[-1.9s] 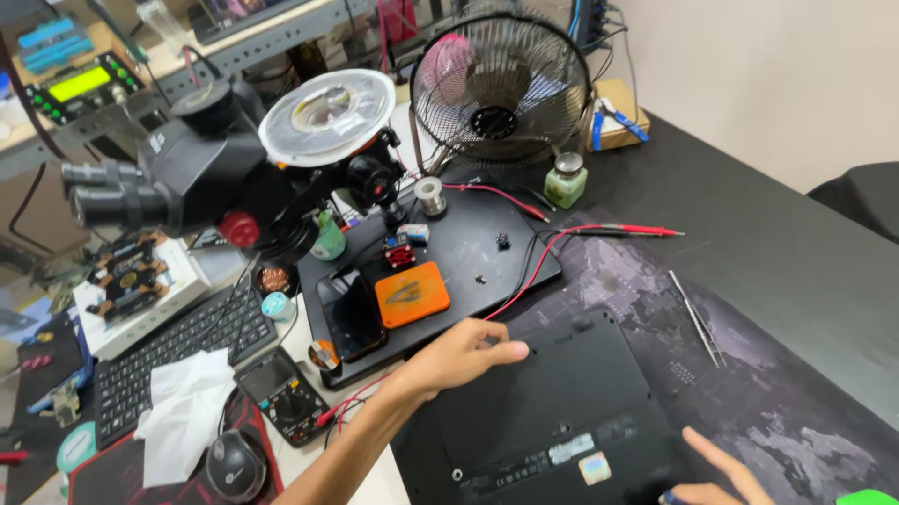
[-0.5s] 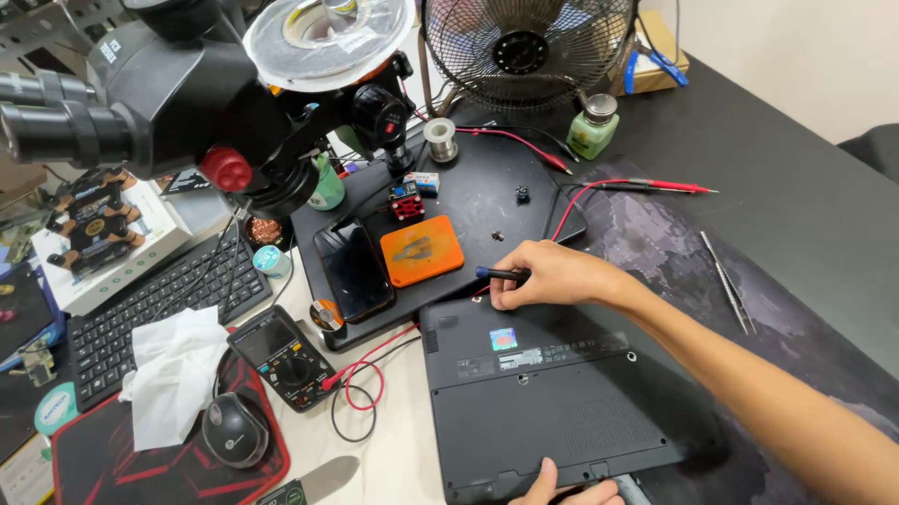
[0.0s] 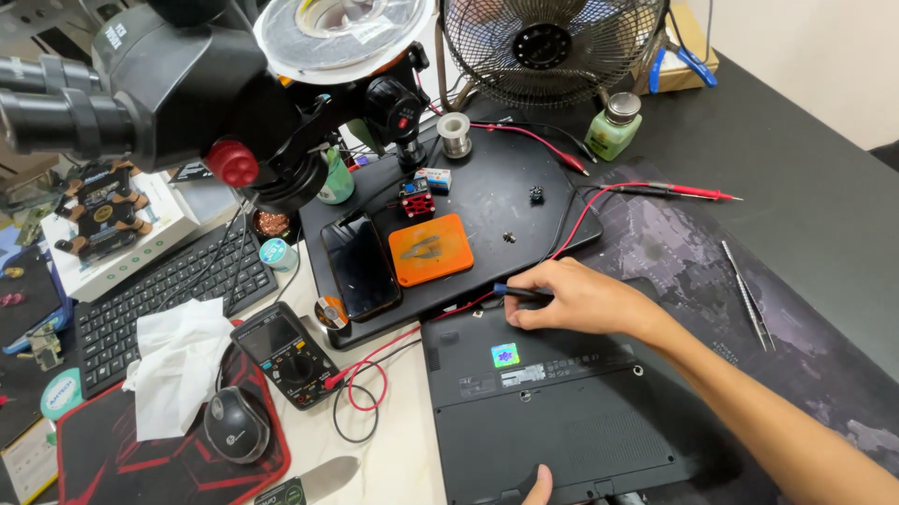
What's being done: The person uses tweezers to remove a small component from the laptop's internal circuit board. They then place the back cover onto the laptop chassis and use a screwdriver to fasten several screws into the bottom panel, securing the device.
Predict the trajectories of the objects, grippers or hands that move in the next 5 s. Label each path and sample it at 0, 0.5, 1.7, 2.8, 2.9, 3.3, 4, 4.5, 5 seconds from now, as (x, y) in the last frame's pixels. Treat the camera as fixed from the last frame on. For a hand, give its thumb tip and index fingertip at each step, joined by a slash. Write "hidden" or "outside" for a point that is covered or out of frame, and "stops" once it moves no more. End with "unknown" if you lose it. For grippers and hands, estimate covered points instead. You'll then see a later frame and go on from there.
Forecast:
black laptop: (562, 404) (572, 376) stops
black screwdriver with blue cap: (524, 293) (597, 256) (721, 196) (764, 191) (748, 191) (719, 198) (710, 203) stops
tiny screw: hidden hidden (535, 237) (670, 233) (676, 240) (678, 245) stops
right hand: (516, 323)/(518, 315) (569, 282)/(570, 283) (714, 205)/(728, 173) (766, 202)/(843, 159) (749, 202)/(811, 157) (723, 212)/(759, 170) (712, 196)/(752, 171) (710, 196)/(746, 176) (714, 195)/(741, 174)

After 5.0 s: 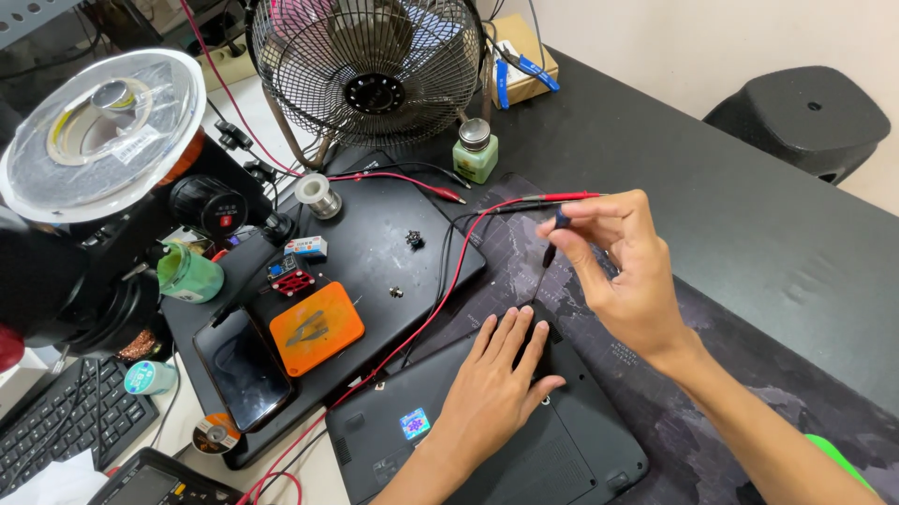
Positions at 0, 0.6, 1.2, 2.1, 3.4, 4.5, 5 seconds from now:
black screwdriver with blue cap: (551, 250) (550, 260) (550, 261) (467, 300) (497, 304) (492, 320) outside
left hand: (562, 383)/(541, 323) (562, 380)/(540, 324) (437, 321)/(436, 286) (391, 320)/(388, 311) (422, 334)/(407, 323) (431, 362)/(426, 345) outside
right hand: (559, 239)/(577, 215) (558, 245)/(570, 225) (546, 285)/(564, 238) (455, 321)/(450, 280) (475, 329)/(486, 300) (464, 342)/(451, 335) outside

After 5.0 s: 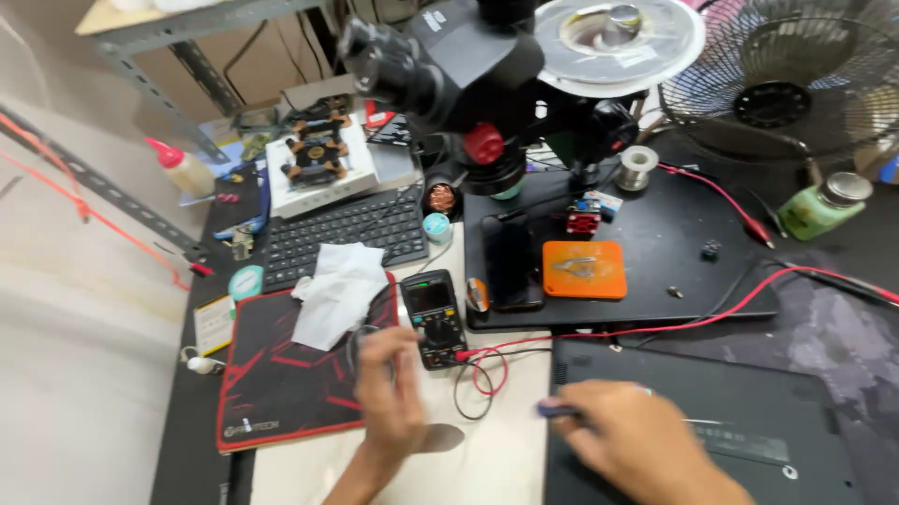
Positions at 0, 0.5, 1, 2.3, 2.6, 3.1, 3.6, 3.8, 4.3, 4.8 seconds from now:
black screwdriver with blue cap: (565, 411) (349, 417) (362, 403) (622, 274) (657, 299) (649, 298) (661, 265) (613, 274) (578, 296) (560, 280)
tiny screw: hidden hidden hidden (483, 305) (504, 319) (502, 324) (561, 314) (551, 333) (540, 337) (540, 334)
left hand: (407, 350)/(406, 342) (285, 359)/(291, 352) (275, 366)/(281, 361) (473, 322)/(476, 319) (495, 327)/(498, 323) (494, 327)/(499, 325) (542, 369)/(515, 309) (550, 402)/(544, 366) stops
right hand: (563, 422)/(561, 403) (363, 417)/(331, 360) (376, 417)/(352, 359) (615, 291)/(630, 258) (665, 312)/(684, 280) (651, 315)/(675, 285) (658, 283)/(733, 224) (618, 291)/(654, 248) (573, 315)/(598, 275) (565, 287)/(575, 263)

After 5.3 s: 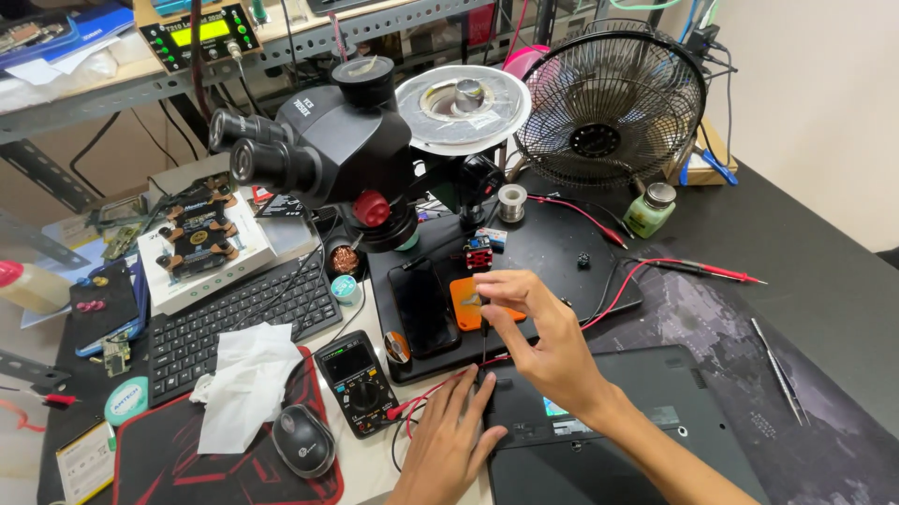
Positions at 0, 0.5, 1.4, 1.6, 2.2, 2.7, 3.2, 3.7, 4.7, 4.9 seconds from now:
black screwdriver with blue cap: (485, 314) (487, 315) (489, 310) (487, 318) (590, 241) (588, 299) (590, 300) (598, 307) (602, 306) (634, 287)
left hand: (502, 431)/(487, 375) (505, 428)/(488, 374) (502, 419)/(492, 372) (500, 418)/(492, 371) (497, 421)/(493, 377) (521, 388)/(519, 368) (566, 295)/(566, 284) (566, 314)/(573, 306) (569, 316)/(567, 315) (562, 313)/(559, 308)
right hand: (484, 314)/(491, 287) (478, 318)/(489, 293) (484, 315)/(491, 291) (493, 320)/(493, 302) (581, 258)/(585, 223) (577, 312)/(584, 304) (577, 314)/(582, 302) (580, 316)/(580, 308) (585, 317)/(592, 314) (610, 293)/(619, 293)

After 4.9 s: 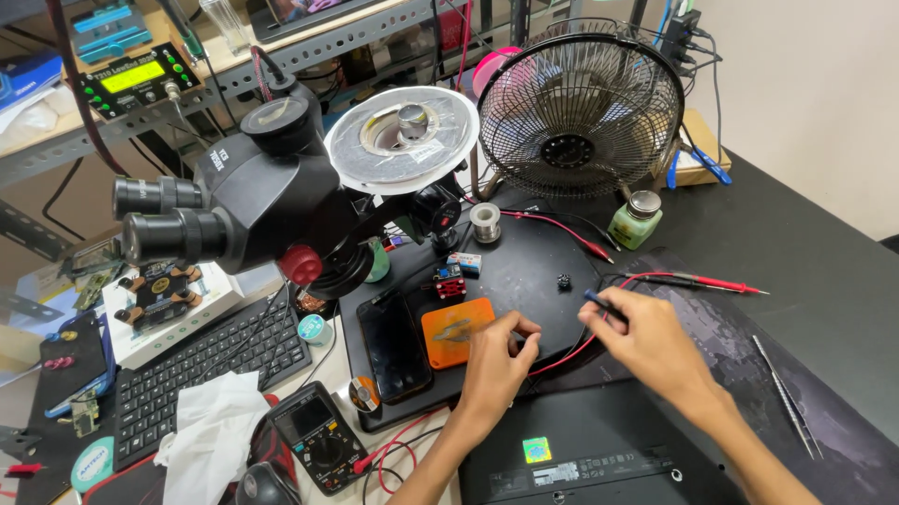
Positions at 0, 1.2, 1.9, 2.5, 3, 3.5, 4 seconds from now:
black screwdriver with blue cap: (608, 307) (619, 310) (653, 309) (641, 314) (557, 337) (532, 349) (507, 362)
tiny screw: (539, 331) (553, 322) (542, 323) (550, 341) (511, 391) (505, 400) (504, 403)
left hand: (536, 338)/(533, 332) (549, 328)/(543, 320) (541, 330)/(530, 322) (548, 346)/(540, 334) (494, 422)/(494, 402) (490, 428)/(494, 406) (488, 428)/(493, 407)
right hand: (583, 316)/(595, 313) (596, 321)/(576, 314) (655, 312)/(667, 291) (640, 317)/(669, 294) (568, 343)/(584, 311) (528, 367)/(545, 331) (508, 354)/(516, 325)

